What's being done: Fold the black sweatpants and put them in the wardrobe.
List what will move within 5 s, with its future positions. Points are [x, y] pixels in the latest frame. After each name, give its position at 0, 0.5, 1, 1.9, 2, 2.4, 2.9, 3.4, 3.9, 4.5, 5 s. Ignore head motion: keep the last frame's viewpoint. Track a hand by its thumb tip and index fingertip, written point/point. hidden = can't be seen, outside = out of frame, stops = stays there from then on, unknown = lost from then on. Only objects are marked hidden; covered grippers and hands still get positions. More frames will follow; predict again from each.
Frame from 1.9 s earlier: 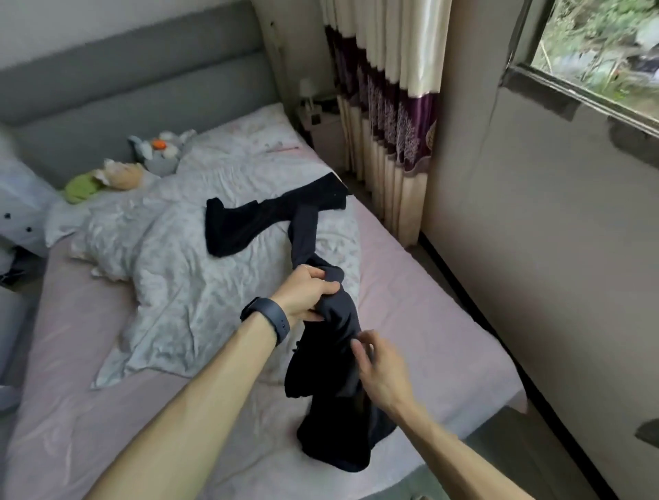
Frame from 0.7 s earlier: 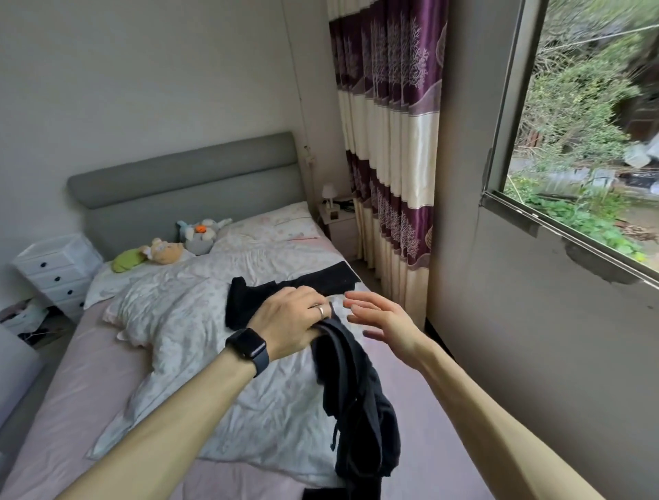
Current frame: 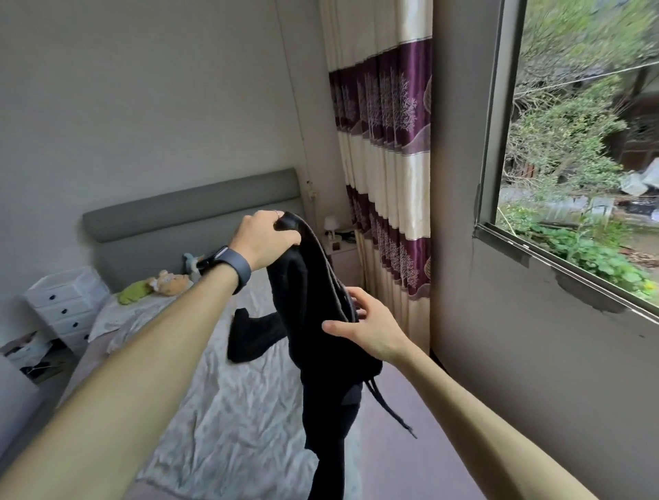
black drawstring sweatpants: [324, 350] [281, 332] [161, 259] [160, 316] [160, 320] [148, 324] [159, 344] [167, 335] [120, 303] [1, 373] outside
left hand: [300, 235]/[294, 231] [196, 238]/[192, 244] outside [15, 207]/[25, 216] [42, 204]/[46, 209] [96, 191]/[101, 193] [141, 207]/[124, 192] [108, 208]/[99, 200] [14, 155]/[12, 128] outside unknown
right hand: [325, 324]/[331, 299] [314, 247]/[330, 243] [208, 145]/[216, 140] [180, 157]/[202, 160] [143, 164]/[168, 167] [94, 181]/[108, 182] [126, 181]/[136, 184] [198, 180]/[199, 198] [100, 178]/[115, 168] outside unknown

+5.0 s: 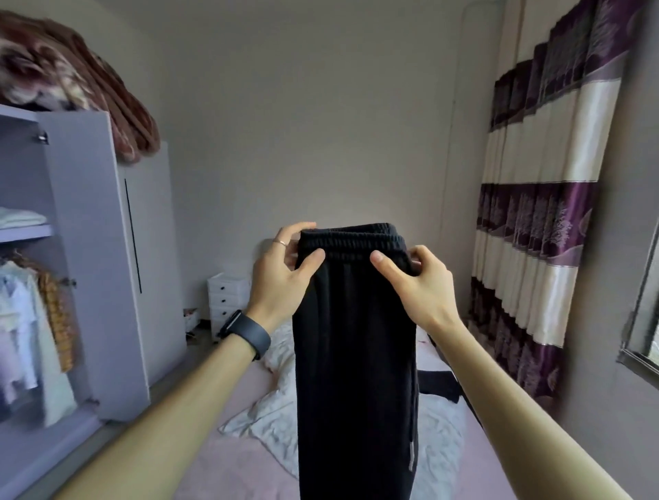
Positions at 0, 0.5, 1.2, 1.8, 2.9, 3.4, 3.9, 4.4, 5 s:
black drawstring sweatpants: [355, 376] [341, 422] [335, 416] [331, 478] outside outside outside outside outside
left hand: [321, 253]/[316, 226] [326, 320]/[324, 304] [331, 374]/[330, 368] [311, 477]/[308, 466] outside outside outside outside outside
right hand: [377, 256]/[392, 267] [362, 324]/[372, 325] [350, 376]/[357, 379] [336, 484]/[342, 472] outside outside outside outside outside

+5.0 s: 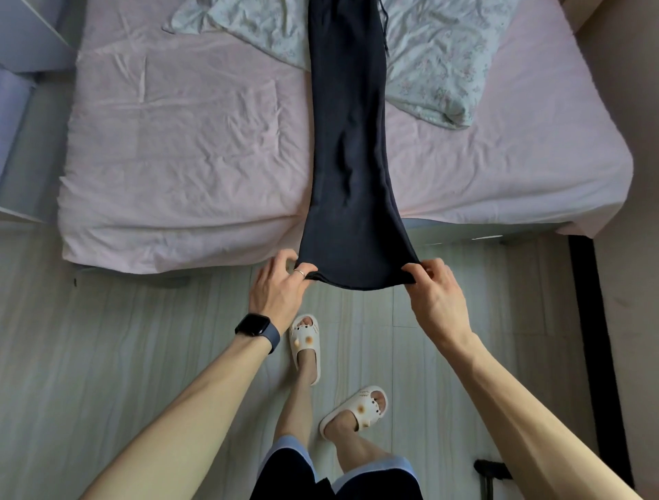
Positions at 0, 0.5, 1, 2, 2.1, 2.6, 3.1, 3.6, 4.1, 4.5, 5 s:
black drawstring sweatpants: [349, 134] [348, 139] [356, 126] [347, 70] [347, 67] [348, 68] [347, 50] [349, 68] [349, 77] [349, 82] [348, 69]
left hand: [304, 283]/[308, 270] [264, 317]/[288, 296] [250, 307]/[267, 299] [302, 8]/[306, 20] [298, 5]/[302, 16] [302, 5]/[303, 16] [342, 45]/[334, 19] [332, 75]/[326, 50] [326, 119]/[324, 97] [322, 162]/[336, 135] [331, 143]/[337, 127]
right hand: [412, 284]/[410, 270] [437, 310]/[423, 289] [467, 313]/[438, 285] outside/[389, 7] outside/[384, 2] outside [366, 19]/[369, 4] [366, 55]/[371, 30] [387, 109]/[395, 88] [398, 160]/[386, 131] [384, 141]/[374, 134]

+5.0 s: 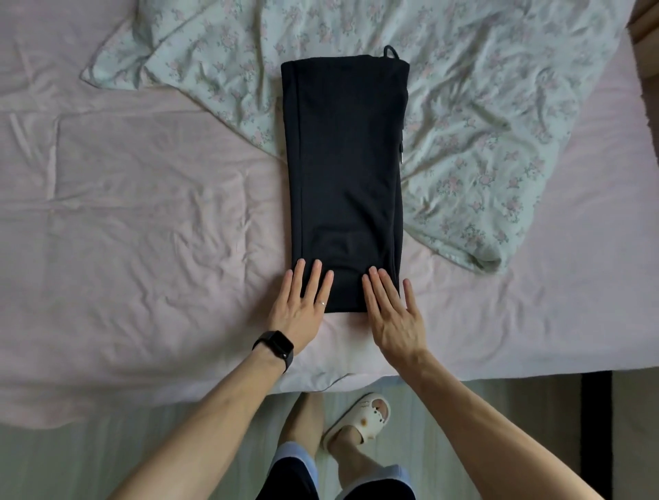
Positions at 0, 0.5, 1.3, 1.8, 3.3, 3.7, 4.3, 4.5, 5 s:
black drawstring sweatpants: [345, 186] [347, 303] [342, 242] [342, 235] [340, 229] [340, 231] [326, 241] [253, 270] hidden
left hand: [314, 298]/[324, 266] [307, 432]/[327, 381] [305, 191]/[304, 185] [307, 178]/[303, 174] [332, 236]/[309, 197] [336, 234]/[318, 192] [321, 246]/[292, 203] [248, 273]/[185, 220] unknown
right hand: [388, 303]/[374, 278] [402, 425]/[381, 395] [382, 184]/[386, 187] [378, 170]/[382, 171] [354, 230]/[383, 198] [354, 229]/[378, 197] [343, 234]/[358, 192] [276, 257]/[284, 190] unknown

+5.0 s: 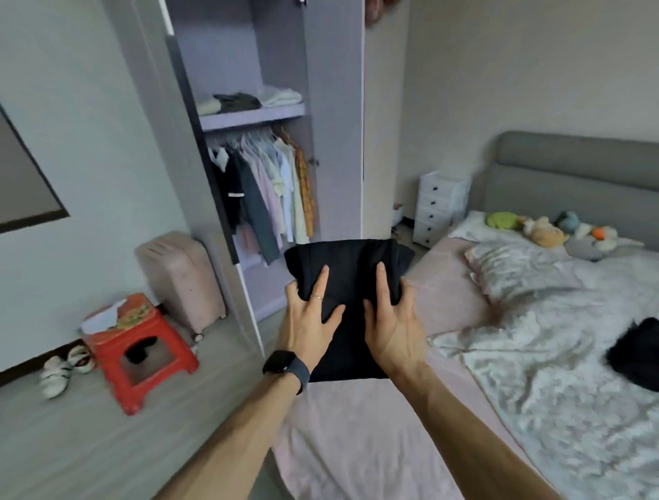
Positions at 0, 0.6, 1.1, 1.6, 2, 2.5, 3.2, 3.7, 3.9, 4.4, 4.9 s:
black drawstring sweatpants: [348, 307] [212, 175] [242, 131] [275, 117] [280, 90] [242, 50] [213, 63] [219, 93] [219, 94] [222, 87] [247, 79]
left hand: [342, 307]/[322, 265] [200, 172]/[181, 134] [232, 126]/[218, 97] [264, 111]/[256, 89] [273, 87]/[264, 67] [239, 49]/[228, 30] [211, 62]/[199, 47] [216, 90]/[204, 90] [216, 88]/[208, 85] [215, 81]/[212, 83] [222, 126]/[212, 119]
right hand: [364, 304]/[380, 266] [219, 168]/[229, 134] [246, 124]/[253, 98] [276, 111]/[282, 89] [283, 85]/[287, 66] [250, 45]/[251, 26] [218, 58]/[218, 43] [222, 89]/[226, 86] [219, 88]/[216, 81] [225, 84]/[220, 78] [235, 115]/[226, 108]

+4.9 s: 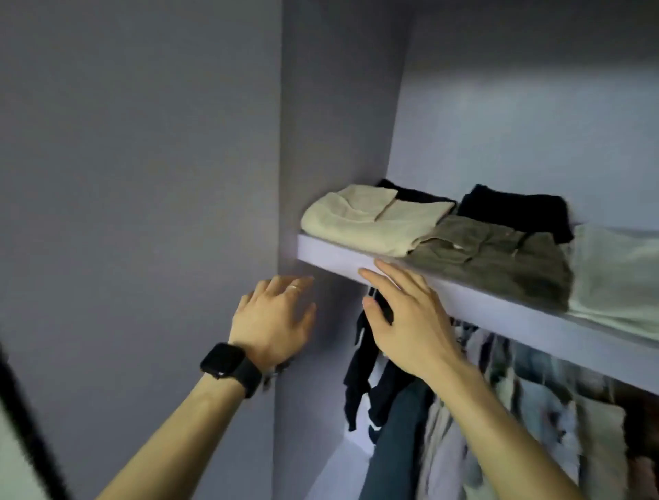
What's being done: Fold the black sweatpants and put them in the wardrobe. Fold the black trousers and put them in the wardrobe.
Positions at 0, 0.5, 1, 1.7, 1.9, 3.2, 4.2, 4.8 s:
left hand: [312, 306]/[312, 276] outside outside unknown
right hand: [368, 300]/[362, 269] outside outside unknown

